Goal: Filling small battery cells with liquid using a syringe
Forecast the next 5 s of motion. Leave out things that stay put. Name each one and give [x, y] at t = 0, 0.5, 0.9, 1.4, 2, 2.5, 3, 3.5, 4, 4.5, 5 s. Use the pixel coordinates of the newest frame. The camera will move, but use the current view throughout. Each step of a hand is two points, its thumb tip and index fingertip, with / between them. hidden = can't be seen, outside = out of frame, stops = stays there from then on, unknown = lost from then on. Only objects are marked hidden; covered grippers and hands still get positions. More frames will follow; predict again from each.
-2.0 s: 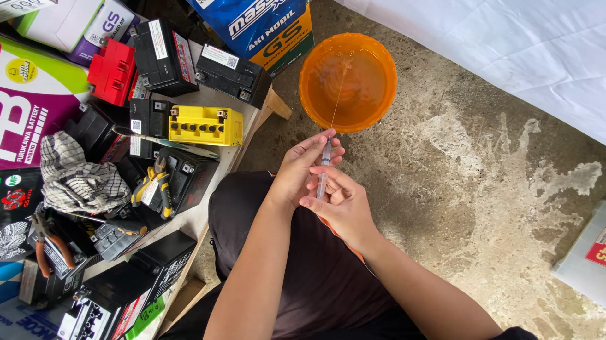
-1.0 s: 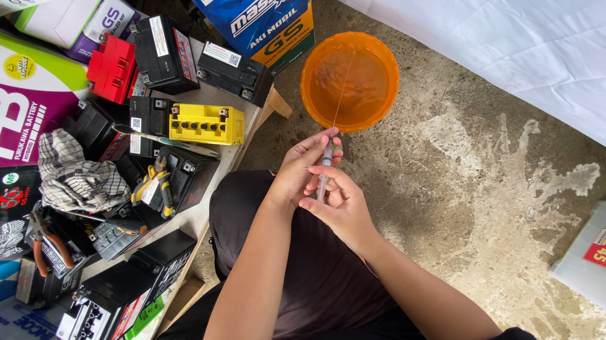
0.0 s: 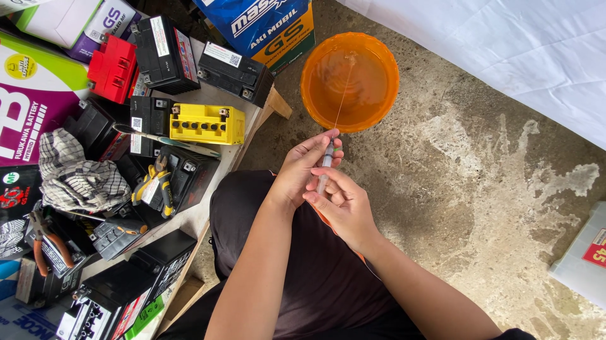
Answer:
clear plastic syringe with needle: [327, 163] [327, 163] [328, 162] [325, 159] [327, 160] [322, 160] [279, 203] [191, 267] outside outside outside
left hand: [325, 139]/[334, 132] [327, 139]/[335, 132] [327, 139]/[335, 132] [323, 137]/[331, 130] [325, 138]/[333, 131] [318, 139]/[328, 128] [271, 196]/[263, 166] [169, 288]/[172, 244] outside outside outside
right hand: [307, 196]/[314, 169] [309, 196]/[314, 173] [312, 192]/[314, 176] [313, 189]/[311, 162] [316, 188]/[311, 171] [308, 192]/[303, 177] [288, 239]/[281, 218] [216, 285]/[209, 262] outside outside outside

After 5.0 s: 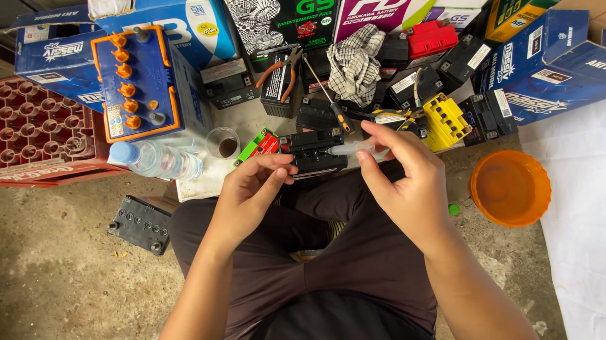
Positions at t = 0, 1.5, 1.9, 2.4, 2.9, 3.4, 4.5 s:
clear plastic syringe with needle: [350, 148] [322, 117] [319, 119] stops
left hand: [285, 174]/[290, 161] [323, 133]/[327, 122] [323, 135]/[325, 126] [321, 138]/[327, 125] [322, 139]/[326, 132] [321, 140]/[326, 131] [320, 142]/[324, 137]
right hand: [362, 156]/[366, 125] [321, 111]/[315, 105] [318, 111]/[316, 99] [319, 102]/[316, 92] [316, 98]/[314, 89] [313, 101]/[312, 92] [313, 105]/[313, 98]

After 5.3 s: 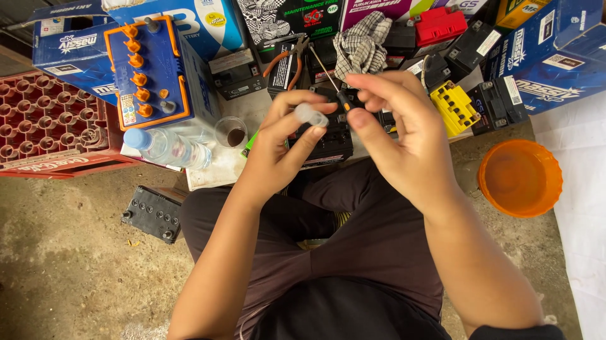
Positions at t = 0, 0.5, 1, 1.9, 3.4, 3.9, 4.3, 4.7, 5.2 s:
clear plastic syringe with needle: [314, 118] [264, 218] [247, 229] [237, 203] [237, 201] [238, 200] stops
left hand: [323, 131]/[332, 112] [262, 224]/[272, 201] [243, 235]/[247, 210] [244, 246]/[230, 195] [251, 236]/[232, 194] [252, 227]/[235, 196] [252, 224]/[236, 196] [251, 221]/[236, 201] [236, 227]/[233, 207]
right hand: [350, 117]/[350, 80] [267, 286]/[260, 194] [250, 295]/[242, 218] [242, 250]/[236, 195] [242, 238]/[240, 194] [242, 229]/[241, 195] [242, 224]/[240, 197] [242, 221]/[242, 199] [243, 224]/[245, 204]

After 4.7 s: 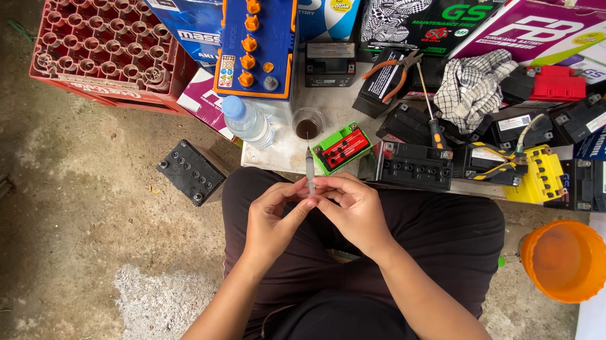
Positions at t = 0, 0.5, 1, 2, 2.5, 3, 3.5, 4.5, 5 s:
clear plastic syringe with needle: [311, 172] [319, 175] [436, 221] [488, 101] [480, 117] [481, 127] [485, 128] [492, 128] [496, 120]
left hand: [319, 202]/[307, 177] [310, 207]/[313, 185] [364, 261]/[376, 226] [431, 90]/[452, 57] [451, 96]/[478, 57] [452, 138]/[495, 76] [477, 124]/[489, 124] [488, 118]/[498, 130] [499, 111]/[503, 124]
right hand: [309, 200]/[314, 178] [317, 205]/[322, 185] [432, 224]/[445, 205] [505, 84]/[496, 69] [485, 111]/[485, 87] [479, 130]/[478, 117] [484, 126]/[482, 109] [499, 122]/[497, 106] [510, 105]/[502, 98]

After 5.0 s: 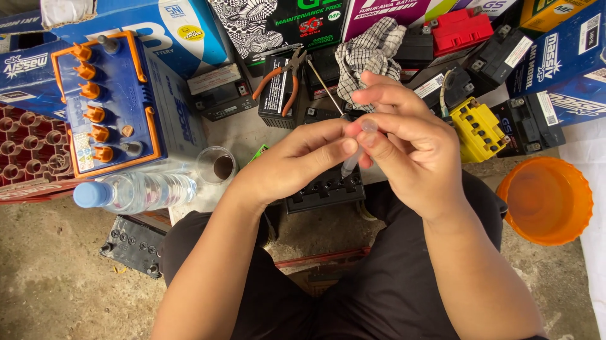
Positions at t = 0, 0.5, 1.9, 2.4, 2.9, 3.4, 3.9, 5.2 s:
clear plastic syringe with needle: [354, 154] [354, 143] [348, 141] [349, 138] [351, 139] stops
left hand: [351, 145]/[368, 152] [360, 159]/[362, 157] [353, 158]/[359, 147] [352, 160]/[357, 147] [353, 159]/[355, 153] [355, 161]/[359, 155] [355, 162]/[356, 157] [357, 162]/[358, 164]
right hand: [360, 136]/[350, 130] [357, 130]/[348, 125] [351, 118]/[329, 113] [350, 115]/[332, 105] [352, 108]/[339, 81] [355, 103]/[341, 77] [356, 103]/[341, 80] [363, 88]/[342, 76]

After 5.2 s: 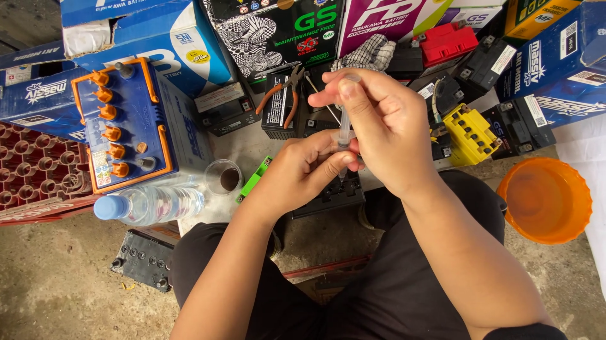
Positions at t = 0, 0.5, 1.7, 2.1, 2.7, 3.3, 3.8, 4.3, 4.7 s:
clear plastic syringe with needle: [344, 138] [339, 133] [337, 138] [338, 138] [336, 145] [304, 152] [328, 191] [404, 209] [419, 215]
left hand: [349, 159]/[350, 161] [343, 162]/[343, 115] [324, 154]/[348, 130] [327, 154]/[349, 130] [333, 166]/[347, 139] [315, 171]/[326, 147] [343, 193]/[342, 184] [404, 220]/[405, 207] [418, 226]/[419, 216]
right hand: [347, 89]/[328, 79] [338, 82]/[322, 77] [338, 86]/[322, 87] [337, 86]/[322, 89] [330, 104]/[316, 100] [320, 171]/[322, 105] [365, 254]/[388, 155] [510, 245]/[547, 212] [529, 242]/[563, 226]

